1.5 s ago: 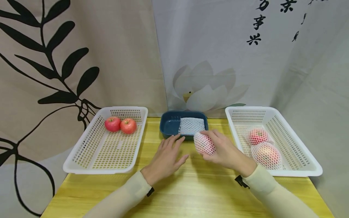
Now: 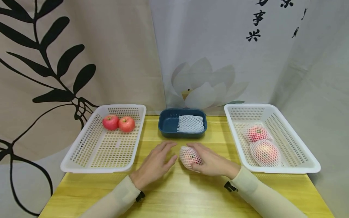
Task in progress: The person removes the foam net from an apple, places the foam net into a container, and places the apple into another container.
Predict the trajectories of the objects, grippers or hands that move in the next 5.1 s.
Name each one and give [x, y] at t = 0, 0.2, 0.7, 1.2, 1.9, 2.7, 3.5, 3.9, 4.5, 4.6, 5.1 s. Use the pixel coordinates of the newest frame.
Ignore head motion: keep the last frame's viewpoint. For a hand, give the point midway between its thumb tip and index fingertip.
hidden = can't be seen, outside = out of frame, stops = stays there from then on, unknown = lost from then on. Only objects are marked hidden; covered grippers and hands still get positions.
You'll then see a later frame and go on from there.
red-yellow apple: [190, 158] [191, 158] [191, 157] [193, 158] [191, 159] [189, 159] [185, 158] [182, 156] [181, 155] [180, 155] [179, 153]
left hand: [174, 150] [175, 150] [176, 150] [177, 152] [179, 154] [185, 159] [184, 157] [181, 154] [181, 154] [182, 154] [182, 152]

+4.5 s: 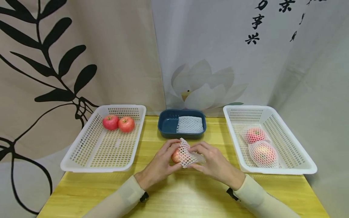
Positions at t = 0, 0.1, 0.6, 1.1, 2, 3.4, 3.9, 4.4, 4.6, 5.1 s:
red-yellow apple: [180, 156] [179, 155] [178, 153] [177, 153] [173, 152] [169, 150] [171, 150] [172, 151] [171, 151] [170, 149]
white foam net: [188, 154] [188, 153] [193, 154] [193, 154] [193, 139] [185, 114] [186, 121] stops
left hand: [180, 155] [180, 155] [181, 152] [181, 151] [174, 151] stops
right hand: [186, 159] [187, 158] [191, 151] [191, 150] [194, 135] [186, 107] [186, 119] [183, 129] [185, 129] [187, 127]

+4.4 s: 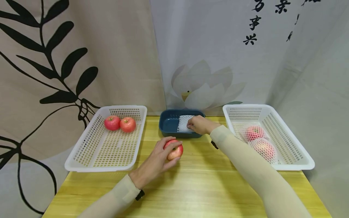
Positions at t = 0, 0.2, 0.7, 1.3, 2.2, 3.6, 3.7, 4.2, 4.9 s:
red-yellow apple: [173, 150] [173, 150] [171, 147] [162, 141] [144, 130] [126, 128] [124, 129] [115, 133] [108, 138]
left hand: [177, 151] [177, 151] [176, 149] [167, 141] [147, 128] [129, 124] [127, 125] [118, 128] [110, 133]
right hand: [184, 128] [185, 128] [187, 127] [188, 121] [190, 123] [214, 123] [216, 122] [224, 122] [231, 122]

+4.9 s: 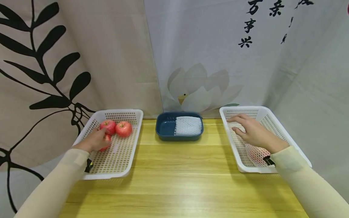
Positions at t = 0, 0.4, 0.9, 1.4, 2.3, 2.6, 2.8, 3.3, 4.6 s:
left hand: [105, 137] [103, 136] [112, 129] [130, 131] [177, 142] [190, 144] [198, 146] [217, 150] [237, 148]
right hand: [227, 125] [229, 125] [234, 123] [237, 123] [240, 126] [240, 127] [240, 128] [244, 132] [243, 138]

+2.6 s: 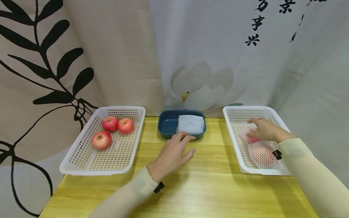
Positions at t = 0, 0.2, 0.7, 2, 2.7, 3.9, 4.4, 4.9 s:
red apple: [254, 136] [254, 136] [254, 136] [253, 136] [252, 135] [244, 122] [238, 123] [228, 127]
white foam net: [252, 136] [252, 136] [252, 136] [251, 135] [250, 135] [241, 122] [235, 123] [225, 127]
left hand: [192, 144] [199, 146] [219, 151] [240, 149] unknown
right hand: [244, 128] [243, 129] [248, 133] [247, 139] [247, 139] [238, 123] [231, 122] [223, 126]

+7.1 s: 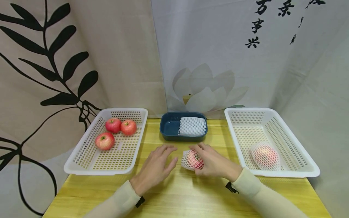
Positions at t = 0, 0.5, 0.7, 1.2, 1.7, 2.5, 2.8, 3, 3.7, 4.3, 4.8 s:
red apple: [196, 160] [195, 162] [195, 161] [196, 161] [194, 158] [190, 161] [188, 162] [187, 162] [184, 158] [181, 156] [178, 153]
white foam net: [193, 160] [193, 162] [193, 161] [193, 161] [191, 158] [193, 161] [193, 162] [193, 161] [191, 158] [191, 155] [198, 151]
left hand: [174, 153] [176, 157] [176, 157] [177, 157] [177, 157] [186, 161] [187, 161] [186, 161] [185, 157] [183, 155] [181, 152]
right hand: [189, 158] [189, 160] [189, 160] [190, 160] [188, 158] [187, 159] [186, 158] [186, 157] [188, 157] [190, 152] [196, 144]

